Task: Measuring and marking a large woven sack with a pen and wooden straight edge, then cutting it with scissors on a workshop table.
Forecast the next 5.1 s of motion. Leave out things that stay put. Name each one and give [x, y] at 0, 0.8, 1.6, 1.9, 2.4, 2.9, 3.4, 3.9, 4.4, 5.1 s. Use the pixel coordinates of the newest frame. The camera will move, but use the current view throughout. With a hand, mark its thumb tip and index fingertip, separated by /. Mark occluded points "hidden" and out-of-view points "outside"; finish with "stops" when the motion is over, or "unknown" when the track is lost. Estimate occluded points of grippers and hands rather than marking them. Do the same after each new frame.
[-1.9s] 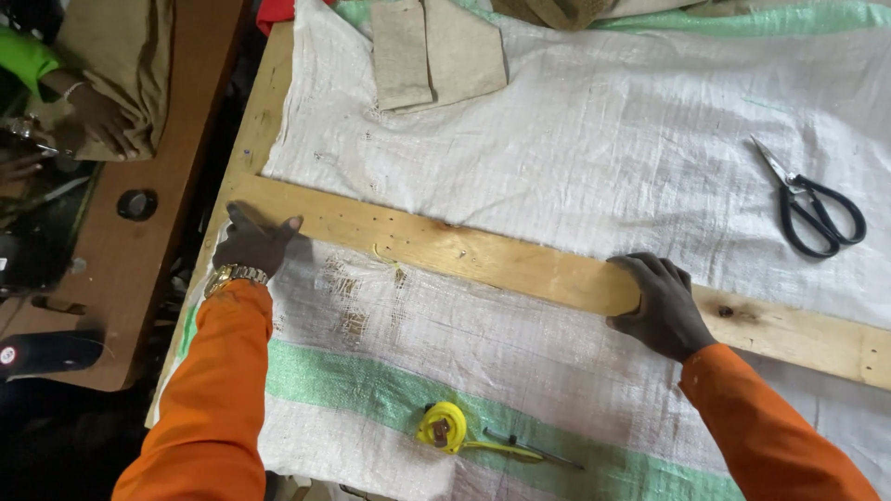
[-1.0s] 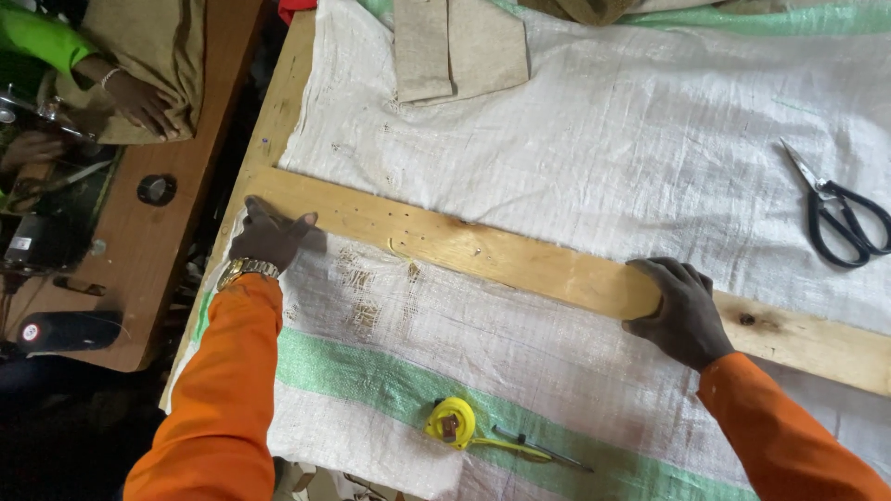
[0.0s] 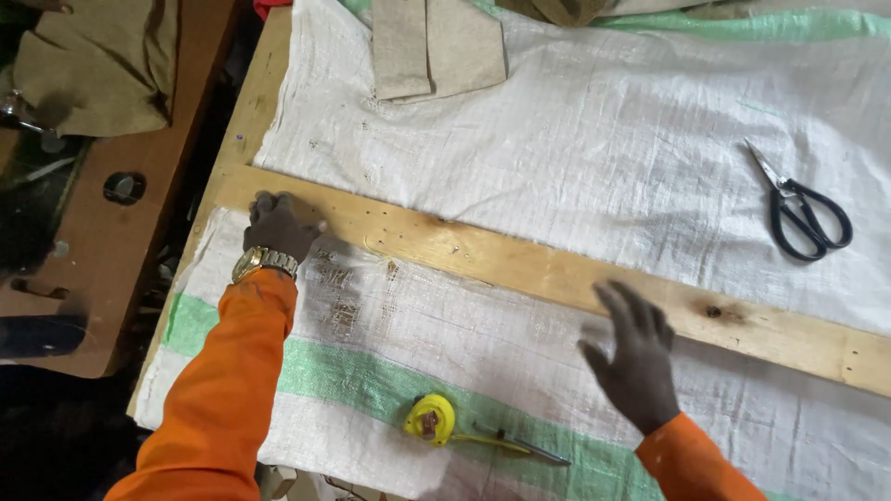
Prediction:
long wooden straight edge: [550, 274] [531, 268] [437, 241] [438, 243] [437, 245] [480, 257] [519, 269] [573, 280] [604, 288] [614, 294]
blue ballpoint pen: [523, 445] hidden [255, 139] [264, 153] [261, 148] [420, 190] [555, 232] [625, 257] [750, 289] [885, 329]
left hand: [323, 224]/[280, 193] [367, 228]/[286, 193] [322, 226]/[266, 182] [322, 225]/[268, 183] [321, 227]/[268, 183] [311, 218]/[266, 179] [328, 219]/[264, 183] [515, 283]/[508, 220] [669, 335]/[663, 257] [665, 340]/[668, 260]
right hand: [581, 343]/[600, 284] [524, 408]/[503, 404] [231, 138]/[237, 141] [257, 159]/[263, 166] [260, 146]/[257, 158] [419, 178]/[429, 192] [582, 220]/[564, 224] [655, 258]/[632, 253] [772, 283]/[759, 290] outside

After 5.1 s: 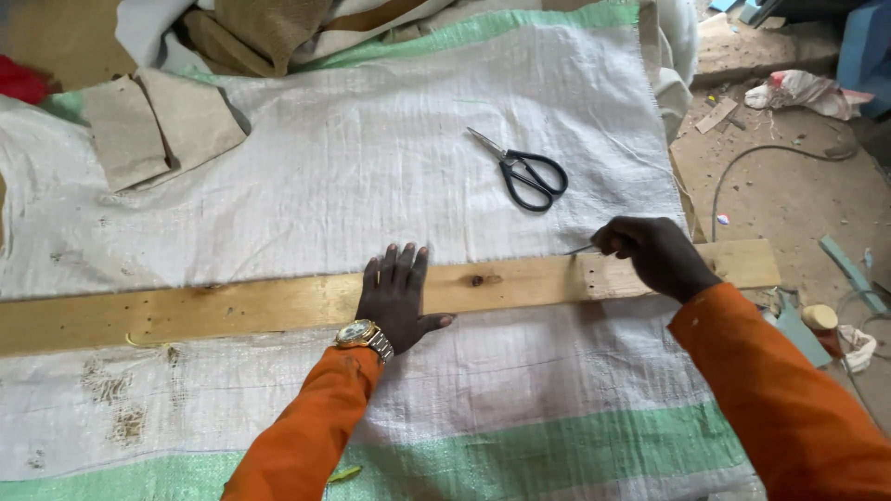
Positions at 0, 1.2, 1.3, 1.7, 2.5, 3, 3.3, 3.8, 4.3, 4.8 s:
long wooden straight edge: [390, 296] [389, 294] [389, 296] [392, 296] [357, 298] [305, 302] [289, 300] [365, 296] [407, 296] [412, 188]
blue ballpoint pen: [589, 248] [625, 248] [687, 243] hidden hidden hidden [119, 284] [518, 235] [489, 413] [476, 440]
left hand: [452, 320]/[422, 250] [451, 322]/[422, 252] [451, 324]/[423, 253] [452, 327]/[422, 252] [177, 336]/[111, 292] [153, 341]/[127, 318] [141, 344]/[122, 311] [174, 353]/[144, 305] [396, 315]/[414, 260] [360, 215]/[396, 152]
right hand: [621, 242]/[600, 248] [659, 248]/[639, 244] [713, 242]/[699, 236] [540, 247]/[537, 237] [146, 282]/[156, 276] outside [76, 275]/[63, 270] [534, 234]/[515, 239] [536, 413]/[529, 388] [692, 277]/[761, 208]

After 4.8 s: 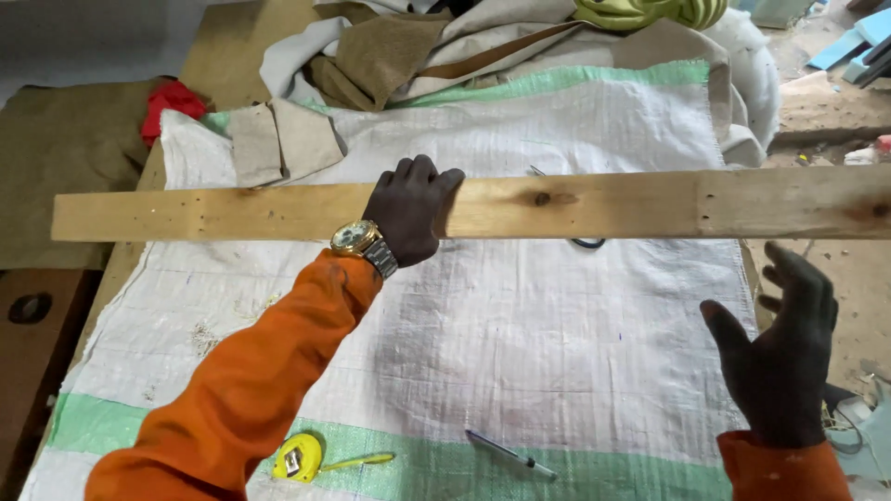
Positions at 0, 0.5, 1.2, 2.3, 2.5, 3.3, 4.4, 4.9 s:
long wooden straight edge: [466, 207] [446, 278] [441, 265] [442, 263] [440, 263] [456, 264] [443, 259] [434, 259]
left hand: [421, 225]/[457, 177] [444, 294]/[473, 252] [440, 285]/[464, 240] [441, 283]/[463, 237] [443, 282]/[464, 239] [441, 276]/[466, 240] [461, 283]/[463, 232] [425, 268]/[408, 211]
right hand: [705, 309]/[771, 252] [558, 328]/[566, 251] [541, 305]/[544, 247] [541, 301]/[542, 243] [540, 301]/[541, 244] [543, 293]/[539, 242] [574, 252]/[582, 220] unknown

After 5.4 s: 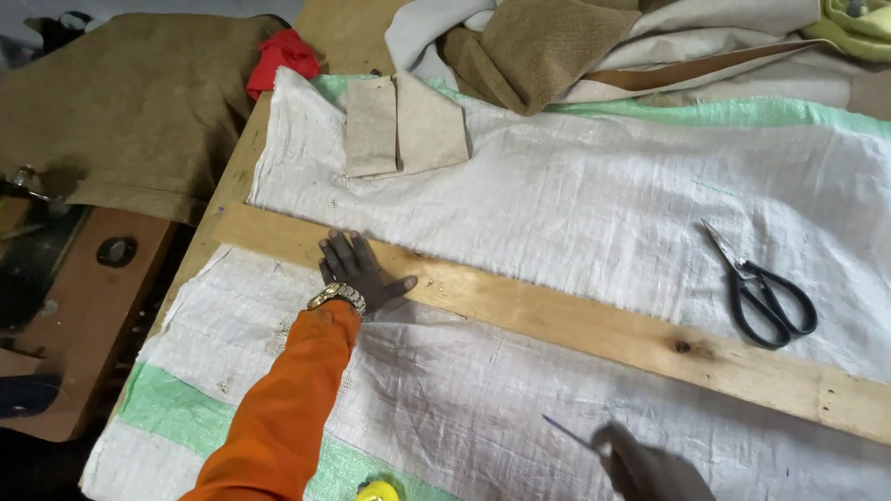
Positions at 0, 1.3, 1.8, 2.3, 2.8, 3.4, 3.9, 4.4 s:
long wooden straight edge: [557, 316] [498, 309] [496, 297] [526, 310] [545, 318] [564, 323] [565, 314] [559, 309]
blue ballpoint pen: [576, 437] [292, 197] [365, 222] [515, 267] [652, 308] [866, 368] outside [826, 381]
right hand: [600, 466]/[594, 452] [293, 183]/[284, 184] [365, 211]/[350, 198] [538, 264]/[518, 262] [707, 320]/[671, 312] outside outside [839, 421]/[815, 389]

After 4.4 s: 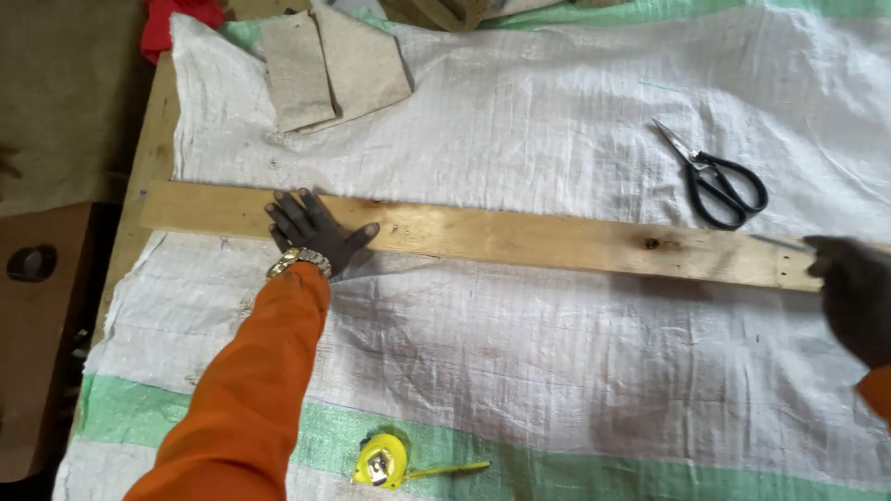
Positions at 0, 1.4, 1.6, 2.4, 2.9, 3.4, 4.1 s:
long wooden straight edge: [529, 238] [570, 256] stops
blue ballpoint pen: [787, 245] [583, 422] stops
white woven sack with green stripes: [508, 255] [508, 255] [510, 252] [497, 250] [536, 281] [531, 295] [531, 295]
left hand: [377, 229]/[300, 187] [452, 448]/[402, 385] [530, 500]/[515, 437] outside/[557, 496] [182, 463]/[105, 481] [180, 478]/[98, 500] [235, 435]/[159, 415]
right hand: [801, 279]/[778, 254] [791, 478]/[858, 468] [862, 490]/outside outside [826, 495]/outside [734, 495]/[786, 447] [609, 451]/[622, 429]

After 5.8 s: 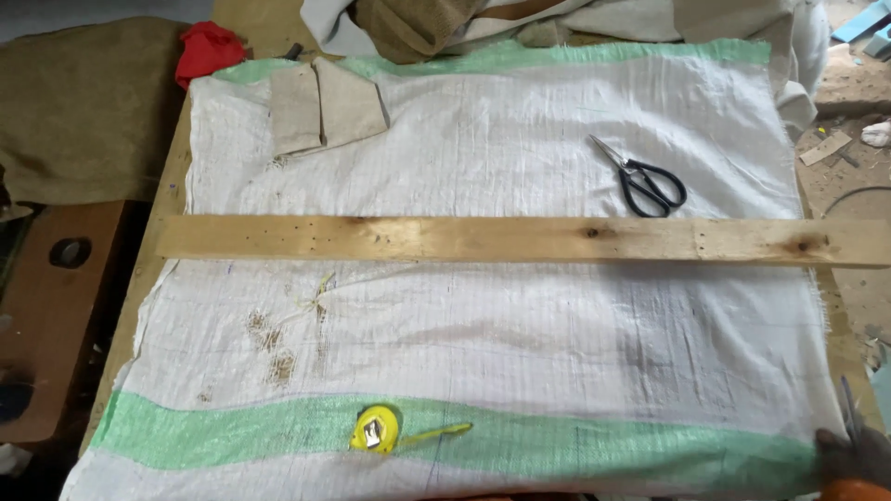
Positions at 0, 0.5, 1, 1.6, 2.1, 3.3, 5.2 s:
long wooden straight edge: [521, 239] [521, 239] [521, 239] [521, 239] [521, 239] [477, 309] [490, 300]
blue ballpoint pen: [849, 411] [610, 324] [634, 333] [642, 372] [651, 403] [440, 314] [591, 374]
white woven sack with green stripes: [487, 270] [484, 277] [485, 276] [480, 309] [481, 338] [459, 340] [468, 346]
right hand: [827, 453]/[843, 416] [604, 337]/[611, 303] [623, 351]/[632, 326] [641, 383]/[648, 386] [660, 420]/[659, 421] [449, 305]/[433, 283] [604, 351]/[608, 321]

